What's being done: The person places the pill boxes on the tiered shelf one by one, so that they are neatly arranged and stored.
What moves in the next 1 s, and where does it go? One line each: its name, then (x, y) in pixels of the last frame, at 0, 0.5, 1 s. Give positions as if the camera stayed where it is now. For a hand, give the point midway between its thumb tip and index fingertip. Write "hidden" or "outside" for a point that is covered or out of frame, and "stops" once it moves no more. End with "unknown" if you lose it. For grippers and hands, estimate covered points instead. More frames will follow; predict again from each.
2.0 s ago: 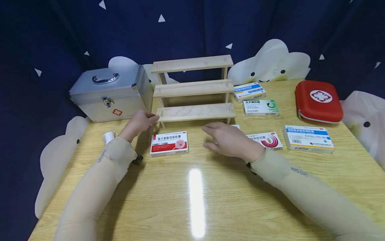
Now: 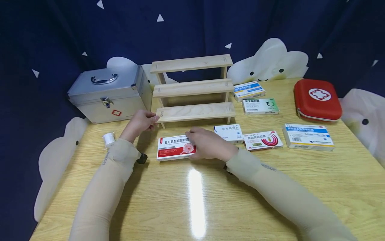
red and white pill box: (176, 147) (194, 120) (193, 79)
right hand: (189, 146) (209, 121) (206, 80)

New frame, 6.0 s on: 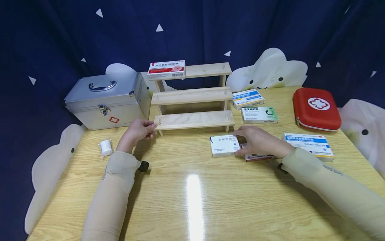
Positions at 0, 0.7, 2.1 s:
small white pill box: (225, 145) (224, 145) (215, 63)
right hand: (235, 145) (235, 143) (227, 63)

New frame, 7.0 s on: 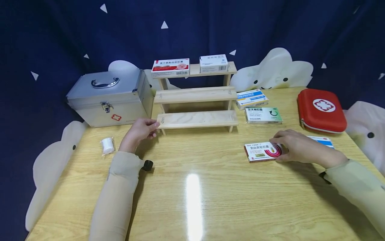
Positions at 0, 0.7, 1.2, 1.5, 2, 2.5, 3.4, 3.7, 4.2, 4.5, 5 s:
white pill box with magenta arcs: (265, 151) (257, 145) (236, 126) (219, 112) (196, 97) (182, 92) (173, 96) stops
right hand: (274, 152) (267, 147) (247, 127) (231, 114) (207, 100) (195, 95) (184, 99) (182, 96) (182, 94) (184, 91) (213, 92)

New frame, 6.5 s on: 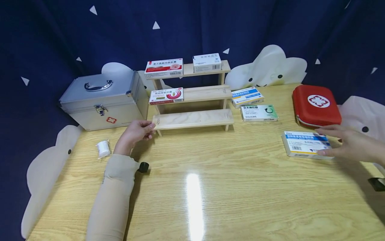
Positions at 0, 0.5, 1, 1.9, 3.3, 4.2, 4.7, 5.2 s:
large blue and white pill box with yellow stripe: (308, 145) (309, 144) (306, 145) (284, 125) (218, 90) (209, 92) stops
right hand: (318, 144) (315, 148) (315, 148) (295, 127) (228, 90) (218, 92) stops

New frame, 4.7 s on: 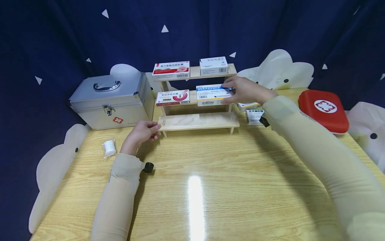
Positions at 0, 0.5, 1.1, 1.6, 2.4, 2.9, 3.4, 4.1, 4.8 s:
green and white pill box: (257, 117) (257, 117) (257, 117) (257, 117) (257, 117) (266, 116) (265, 115) (273, 117) (262, 124)
right hand: (223, 94) (223, 93) (251, 82) (279, 88) (280, 110) (274, 115) (274, 116) (284, 118) (276, 125)

